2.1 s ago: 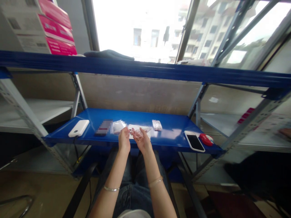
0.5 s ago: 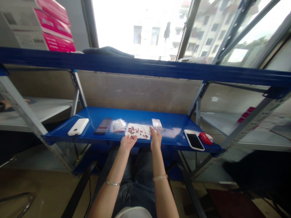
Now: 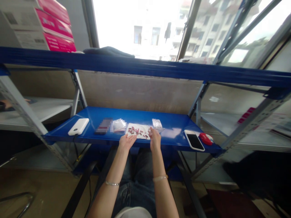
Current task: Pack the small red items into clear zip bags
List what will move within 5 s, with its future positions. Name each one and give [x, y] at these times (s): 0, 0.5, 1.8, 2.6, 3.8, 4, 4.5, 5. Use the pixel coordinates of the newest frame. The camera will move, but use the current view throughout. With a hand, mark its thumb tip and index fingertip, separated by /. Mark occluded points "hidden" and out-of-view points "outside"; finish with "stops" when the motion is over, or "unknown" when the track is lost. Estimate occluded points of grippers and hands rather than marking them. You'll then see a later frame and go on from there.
clear zip bag: [156, 130] [148, 127] [138, 139] [138, 139] [139, 125] [138, 125] [140, 123] [141, 122]
left hand: [129, 134]/[131, 133] [131, 128]/[133, 128] [138, 127]/[139, 128] [139, 130]/[137, 129] [141, 133]/[141, 136] [139, 132]/[140, 134] [139, 131]/[137, 133] [136, 131]/[135, 132]
right hand: [151, 128]/[152, 127] [146, 129]/[143, 129] [143, 127]/[137, 132] [141, 131]/[138, 131] [142, 133]/[141, 132] [142, 134]/[142, 137] [144, 133]/[144, 136] [146, 134]/[145, 135]

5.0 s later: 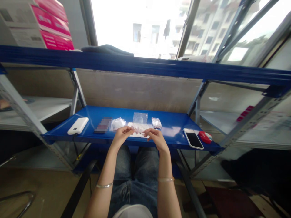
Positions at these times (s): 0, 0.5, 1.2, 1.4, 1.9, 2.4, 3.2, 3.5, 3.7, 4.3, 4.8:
right hand: [146, 132]/[145, 134] [145, 132]/[143, 133] [144, 131]/[144, 132] [144, 131]/[144, 132] [143, 132]/[142, 133] [143, 131]/[142, 133] [141, 133]/[140, 133] [141, 132]/[141, 133] [141, 132]/[141, 133] [138, 132]/[139, 136] [138, 131]/[143, 137]

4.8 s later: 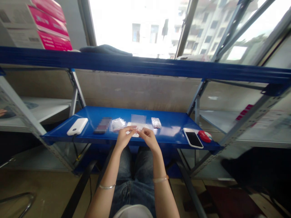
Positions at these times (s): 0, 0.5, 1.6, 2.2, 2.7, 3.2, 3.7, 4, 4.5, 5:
clear zip bag: [138, 122] [137, 123] [132, 120] [116, 123] [116, 125] [116, 126] [116, 126] [116, 126] [116, 126] hidden
clear zip bag: hidden hidden [156, 123] [156, 123] [156, 123] [159, 123] [143, 126] [138, 129] [136, 130] [137, 131]
left hand: [137, 130]/[137, 131] [136, 129]/[135, 131] [127, 125]/[127, 126] [116, 129]/[114, 127] [118, 129]/[113, 124] [126, 129]/[126, 127] [131, 126]/[130, 122] [135, 127]/[136, 127] [137, 128]/[139, 124] [134, 129]/[139, 125]
right hand: [138, 131]/[143, 137] [137, 130]/[143, 137] [135, 126]/[134, 130] [121, 125]/[122, 127] [142, 123]/[144, 119] [162, 127]/[161, 124] [149, 127]/[147, 126] [142, 128]/[141, 127] [137, 126]/[135, 130] [138, 127]/[136, 130]

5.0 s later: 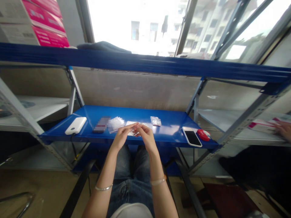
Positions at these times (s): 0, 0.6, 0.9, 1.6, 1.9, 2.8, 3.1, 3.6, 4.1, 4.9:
left hand: [133, 128]/[138, 123] [135, 128]/[138, 123] [135, 128]/[136, 125] [135, 130]/[136, 129] [136, 130]/[135, 133] [136, 128]/[135, 134] [133, 129]/[134, 132] [132, 129]/[136, 128] [131, 132]/[131, 126] [130, 133]/[137, 128]

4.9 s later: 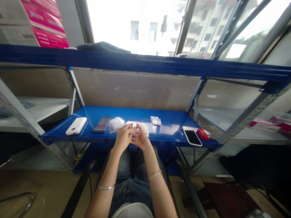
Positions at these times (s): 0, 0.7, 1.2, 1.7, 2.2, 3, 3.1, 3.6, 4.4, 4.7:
clear zip bag: [135, 131] [132, 130] [131, 130] [130, 130] [130, 129] [130, 130] [130, 130] [150, 129] [155, 128] [155, 128]
handful of small red beads: hidden [131, 133] hidden hidden hidden hidden hidden [131, 134] [131, 123] [132, 123]
left hand: [131, 133]/[137, 128] [125, 128]/[129, 127] unknown

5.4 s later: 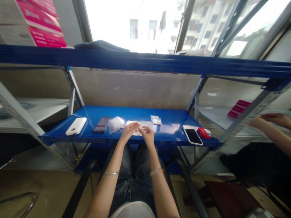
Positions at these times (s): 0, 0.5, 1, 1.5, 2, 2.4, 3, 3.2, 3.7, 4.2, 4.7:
clear zip bag: [143, 127] [132, 133] [133, 131] [134, 123] [135, 122] [134, 124] [135, 128] [136, 128] [134, 128] stops
left hand: [139, 125]/[139, 123] [127, 122]/[129, 124] [127, 125]/[127, 125] [130, 127]/[129, 126] [133, 130]/[133, 131] [132, 130]/[132, 131] [132, 130]/[132, 131] [133, 130]/[133, 132] [133, 130]/[133, 131] [134, 131]/[134, 131] [132, 131]/[132, 132]
right hand: [139, 128]/[142, 128] [132, 138]/[133, 141] [133, 137]/[134, 140] [137, 131]/[136, 133] [139, 129]/[139, 131] [139, 129]/[139, 131] [141, 129]/[140, 131] [140, 129]/[140, 131] [138, 130]/[139, 133] [136, 132]/[136, 134] [135, 131]/[135, 132]

